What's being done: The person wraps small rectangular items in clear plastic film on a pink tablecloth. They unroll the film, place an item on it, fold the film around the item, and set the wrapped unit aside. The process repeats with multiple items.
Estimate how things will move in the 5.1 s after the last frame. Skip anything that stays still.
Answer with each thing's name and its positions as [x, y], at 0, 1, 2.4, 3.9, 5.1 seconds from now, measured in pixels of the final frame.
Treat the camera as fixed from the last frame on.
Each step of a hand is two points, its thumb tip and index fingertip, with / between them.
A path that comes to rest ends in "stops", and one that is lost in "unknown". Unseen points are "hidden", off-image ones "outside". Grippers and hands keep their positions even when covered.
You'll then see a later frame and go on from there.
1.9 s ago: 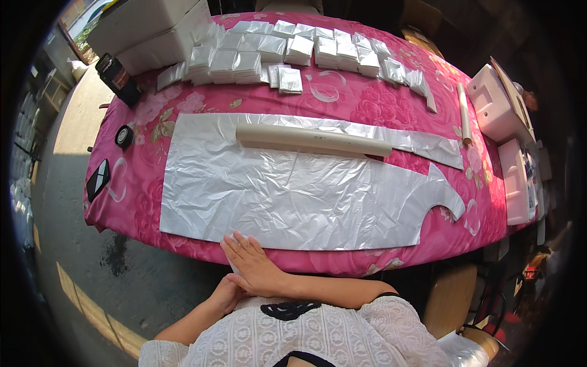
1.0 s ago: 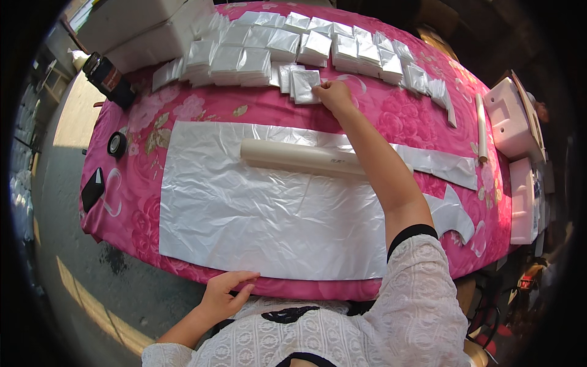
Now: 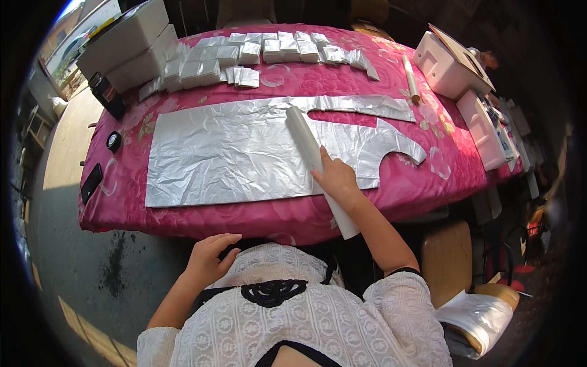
long white rolling tube: [319, 169] [294, 159] [287, 162] stops
left hand: [237, 251]/[240, 237] [242, 197]/[245, 181] [240, 199]/[243, 184] [244, 206]/[250, 198] [217, 212]/[225, 198]
right hand: [315, 172]/[327, 147] [291, 157]/[305, 143] [413, 164]/[413, 158] [414, 134]/[419, 126] [373, 127]/[377, 120]

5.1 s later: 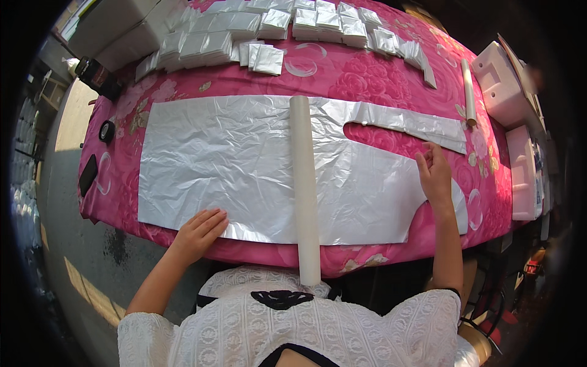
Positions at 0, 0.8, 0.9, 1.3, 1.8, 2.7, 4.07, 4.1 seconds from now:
long white rolling tube: [305, 186] [204, 202] [200, 197] [297, 189] [449, 190] [324, 202] stops
left hand: [216, 234]/[225, 221] [188, 196]/[173, 171] [187, 193]/[171, 167] [183, 195]/[168, 167] [179, 196]/[166, 170] [321, 222]/[329, 185] [177, 192]/[178, 191] [174, 193]/[174, 190]
right hand: [419, 157]/[425, 146] [210, 235]/[214, 189] [204, 230]/[203, 188] [303, 228]/[314, 182] [439, 206]/[460, 187] [392, 193]/[401, 173] [315, 273]/[334, 264] [313, 274]/[331, 266]

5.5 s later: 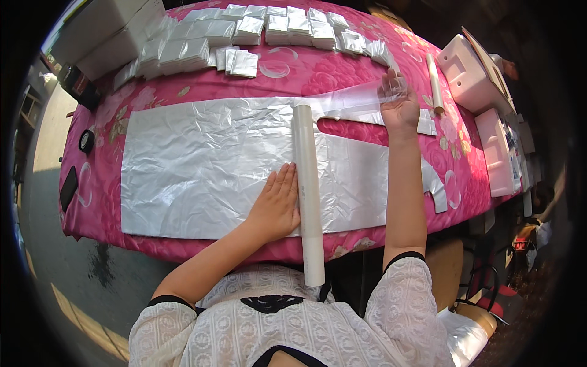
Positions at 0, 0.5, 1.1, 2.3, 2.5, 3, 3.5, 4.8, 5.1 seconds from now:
long white rolling tube: [308, 191] [308, 191] [308, 191] [255, 196] [178, 210] [153, 198] [136, 200] [194, 185] [197, 183]
translucent white plastic bag: [252, 165] [245, 162] [230, 173] [213, 173] [173, 178] [161, 158] [148, 159] [210, 149] [212, 151]
left hand: [294, 208]/[293, 173] [301, 203]/[299, 171] [194, 187]/[178, 156] [131, 202]/[126, 173] [122, 231]/[119, 201] [157, 263]/[132, 243] [161, 281]/[169, 253] [222, 266]/[224, 239] [223, 265]/[226, 239]
right hand: [401, 80]/[390, 71] [146, 188]/[157, 171] [315, 131]/[332, 103] [231, 265]/[206, 222] [172, 278]/[147, 255] [137, 214]/[127, 195] [126, 186]/[142, 151] [217, 222]/[222, 215] [218, 234]/[225, 229]

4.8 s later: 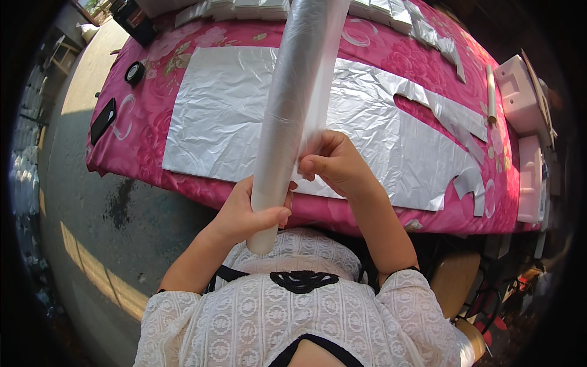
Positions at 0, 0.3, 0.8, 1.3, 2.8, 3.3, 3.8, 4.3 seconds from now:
long white rolling tube: [284, 119] [286, 117] [289, 131] [273, 167] [277, 188] [238, 235] [318, 146] [318, 146]
translucent white plastic bag: [295, 92] [297, 94] [298, 99] [295, 130] [293, 165] [378, 135] [336, 125] [334, 127]
left hand: [290, 215]/[293, 188] [292, 215]/[294, 188] [262, 208]/[316, 213] [270, 200]/[267, 201] [253, 234]/[260, 232] [201, 258]/[209, 246] [308, 186]/[319, 159] [317, 231]/[326, 185]
right hand: [300, 164]/[303, 159] [296, 179]/[301, 176] [279, 202]/[274, 167] [301, 163]/[311, 144] [331, 114]/[333, 120] [426, 96]/[425, 100] [366, 82]/[366, 87] [359, 97]/[364, 83]

